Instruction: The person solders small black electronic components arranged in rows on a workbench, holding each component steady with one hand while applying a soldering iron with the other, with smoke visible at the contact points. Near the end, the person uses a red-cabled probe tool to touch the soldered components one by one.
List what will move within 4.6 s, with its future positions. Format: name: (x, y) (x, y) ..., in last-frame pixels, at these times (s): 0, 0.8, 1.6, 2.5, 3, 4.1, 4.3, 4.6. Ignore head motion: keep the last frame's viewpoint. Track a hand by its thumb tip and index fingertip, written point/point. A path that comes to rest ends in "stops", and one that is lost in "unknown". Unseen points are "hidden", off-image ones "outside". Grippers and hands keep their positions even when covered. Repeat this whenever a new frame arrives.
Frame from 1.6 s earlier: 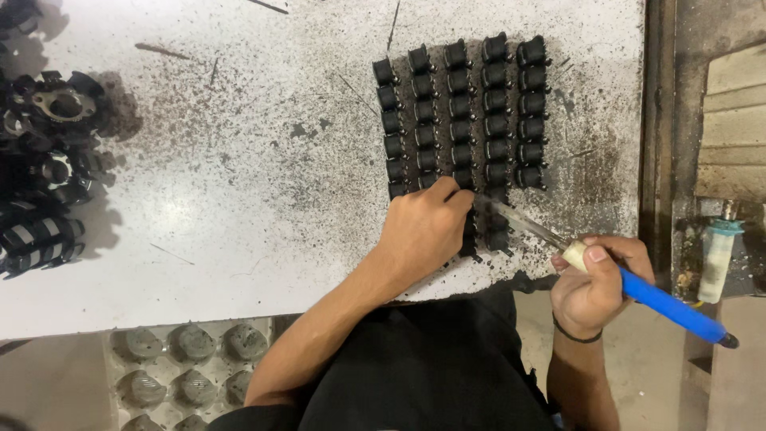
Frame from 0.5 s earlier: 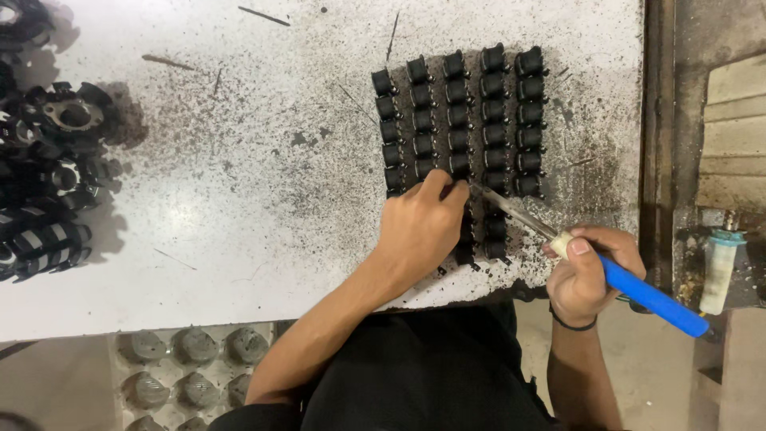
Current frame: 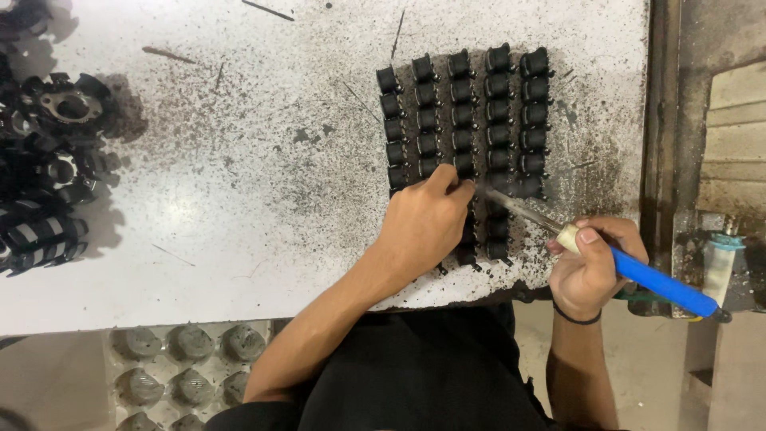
blue-handled soldering iron: (595, 251) (599, 254) (613, 231) (591, 227) (592, 230) (614, 203) (592, 201) (590, 202)
thin solder wire: (473, 183) (473, 179) (500, 195) (477, 159) (473, 161) (494, 162) outside (469, 137)
left hand: (458, 205)/(468, 188) (454, 203)/(462, 193) (462, 224)/(481, 196) (454, 179)/(460, 168) (452, 178)/(460, 170) (457, 186)/(469, 173) (488, 61)/(519, 41) (449, 149)/(462, 134)
right hand: (594, 233)/(587, 230) (600, 240)/(592, 233) (614, 219)/(613, 209) (588, 209)/(584, 201) (590, 212)/(587, 205) (617, 185)/(614, 176) (588, 180)/(584, 175) (585, 182)/(582, 176)

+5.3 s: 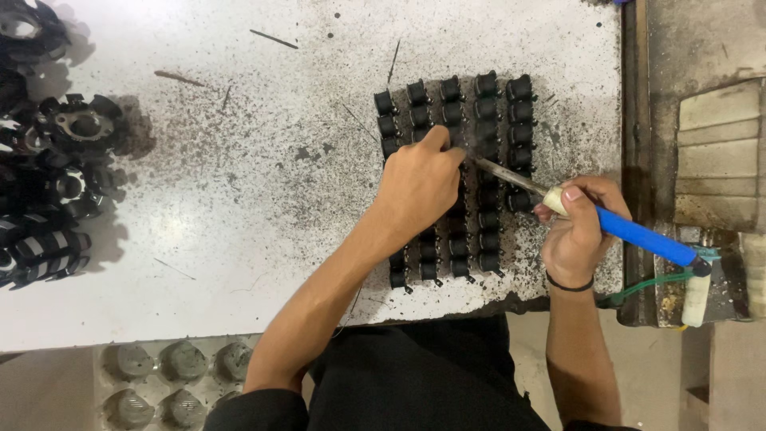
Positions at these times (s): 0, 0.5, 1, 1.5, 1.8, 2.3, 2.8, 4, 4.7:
blue-handled soldering iron: (582, 213) (582, 214) (580, 215) (618, 200) (578, 186) (574, 184) (574, 184) (585, 161) (572, 162)
thin solder wire: (466, 152) (466, 152) (465, 153) (483, 139) (466, 123) (467, 126) (458, 128) (527, 89) (461, 106)
left hand: (448, 169)/(454, 162) (452, 166)/(453, 165) (449, 166)/(453, 161) (452, 168)/(462, 146) (443, 110)/(470, 70) (446, 142)/(448, 138) (449, 140)/(454, 137) (470, 116)/(495, 99) (445, 118)/(446, 115)
right hand: (575, 190)/(571, 188) (575, 191)/(571, 189) (573, 192)/(569, 188) (615, 174)/(607, 175) (571, 168)/(569, 163) (565, 164)/(561, 159) (566, 162)/(565, 159) (584, 140)/(582, 138) (564, 140)/(562, 138)

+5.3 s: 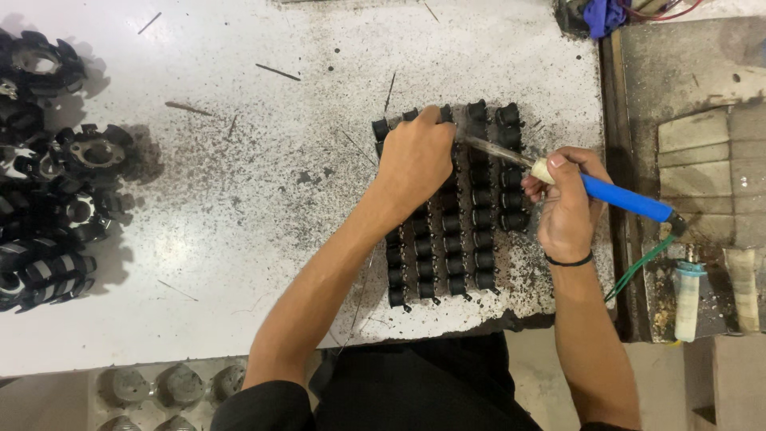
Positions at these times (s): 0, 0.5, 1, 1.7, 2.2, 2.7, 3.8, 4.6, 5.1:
blue-handled soldering iron: (567, 180) (568, 181) (575, 177) (556, 158) (556, 157) (553, 159) (549, 159) (592, 201) outside
thin solder wire: (456, 131) (453, 130) (456, 128) (447, 112) (451, 113) (447, 116) (444, 114) (427, 119) (494, 336)
left hand: (439, 145)/(443, 143) (439, 143)/(442, 142) (446, 133)/(441, 129) (436, 121)/(436, 118) (441, 117)/(438, 119) (438, 123)/(436, 122) (436, 116)/(434, 118) (417, 122)/(413, 116) (481, 333)/(486, 331)
right hand: (558, 159)/(556, 158) (561, 162)/(558, 160) (570, 154)/(565, 153) (544, 137)/(543, 132) (542, 137)/(543, 133) (537, 137)/(539, 134) (534, 140)/(534, 136) (586, 175)/(585, 170) outside

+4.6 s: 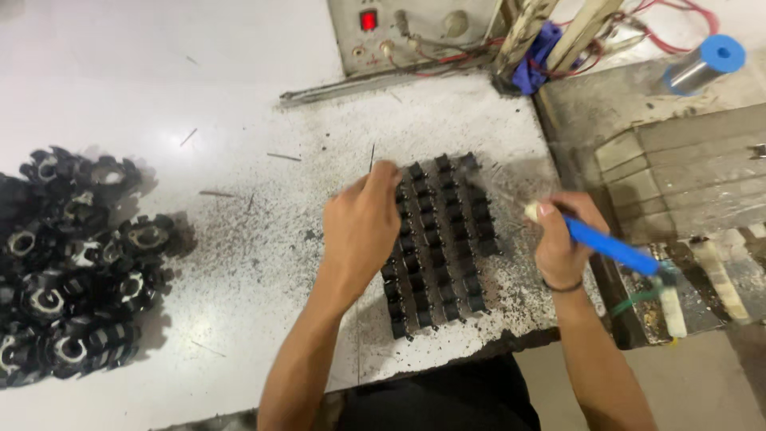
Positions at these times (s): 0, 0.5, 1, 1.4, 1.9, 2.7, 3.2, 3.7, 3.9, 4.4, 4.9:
blue-handled soldering iron: (560, 224) outside (744, 250) (749, 250) (749, 250) (738, 252) (736, 263) (736, 263) (736, 263) (736, 263) hidden
cream-handled soldering iron: (716, 274) (716, 274) (716, 274) (735, 342) (697, 357) (700, 288) stops
soldering iron with cream and blue handle: hidden outside outside outside outside outside outside (557, 288) (565, 286) (550, 163) (547, 205)
thin solder wire: (401, 176) (503, 366) (493, 363) (492, 356) (534, 370) (522, 371) (528, 370) (563, 301) (578, 308) (403, 88) (443, 174)
left hand: (393, 180)/(390, 176) (490, 363)/(495, 361) (482, 363)/(486, 362) (483, 358)/(486, 357) (525, 368)/(530, 367) (516, 369)/(521, 373) (523, 368)/(524, 368) (562, 301)/(566, 298) (560, 306)/(569, 304) (407, 76)/(425, 59) (433, 182)/(437, 175)
right hand: (547, 202)/(547, 199) outside (748, 267)/(763, 263) (708, 349)/(735, 348) (681, 368)/(681, 358) (728, 244)/(745, 240) outside (559, 350)/(567, 343) (553, 321)/(585, 286) (557, 164)/(540, 148) (533, 196)/(529, 189)

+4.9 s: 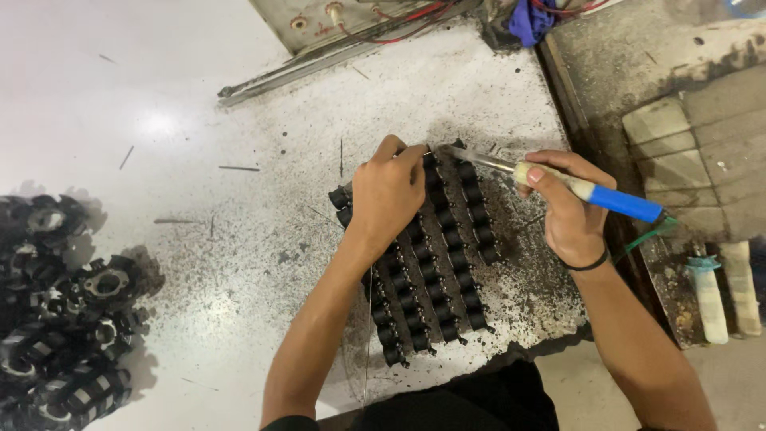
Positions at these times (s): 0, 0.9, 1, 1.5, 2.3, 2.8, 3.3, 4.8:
soldering iron with cream and blue handle: (553, 181) (553, 186) (553, 185) (553, 185) (562, 205) (565, 203) (561, 206) (581, 221)
thin solder wire: (429, 152) (437, 154) (436, 154) (432, 150) (436, 170) (441, 172) (440, 170) (434, 177)
left hand: (417, 163)/(421, 155) (424, 161)/(425, 163) (426, 160)/(427, 162) (425, 159)/(428, 154) (425, 184)/(430, 171) (432, 183)/(434, 176) (433, 179)/(435, 173) (429, 181)/(426, 175)
right hand: (536, 173)/(531, 162) (541, 173)/(532, 164) (540, 174)/(531, 165) (539, 174)/(531, 162) (547, 194)/(540, 187) (552, 191)/(543, 187) (546, 193)/(539, 188) (569, 206)/(562, 192)

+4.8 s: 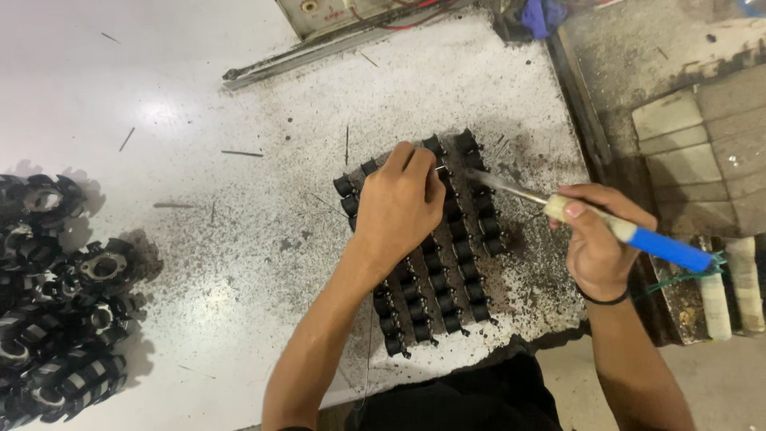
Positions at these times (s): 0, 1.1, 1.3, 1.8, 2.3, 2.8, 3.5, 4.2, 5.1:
soldering iron with cream and blue handle: (585, 218) (571, 222) (572, 221) (576, 221) (580, 251) (582, 252) (586, 253) (579, 248) (573, 245)
thin solder wire: (439, 169) (450, 181) (450, 181) (449, 179) (454, 195) (457, 203) (457, 203) (456, 199) (452, 197)
left hand: (434, 173)/(432, 167) (439, 194)/(445, 187) (440, 190)/(444, 185) (441, 189)/(442, 187) (437, 209)/(441, 196) (445, 216)/(447, 207) (445, 218)/(450, 207) (449, 208)/(448, 202) (445, 206)/(444, 200)
right hand: (574, 202)/(567, 188) (561, 209)/(551, 204) (563, 209)/(553, 204) (567, 209)/(559, 197) (572, 237)/(564, 224) (573, 239)/(567, 226) (576, 241)/(572, 229) (570, 235)/(561, 227) (567, 233)/(560, 222)

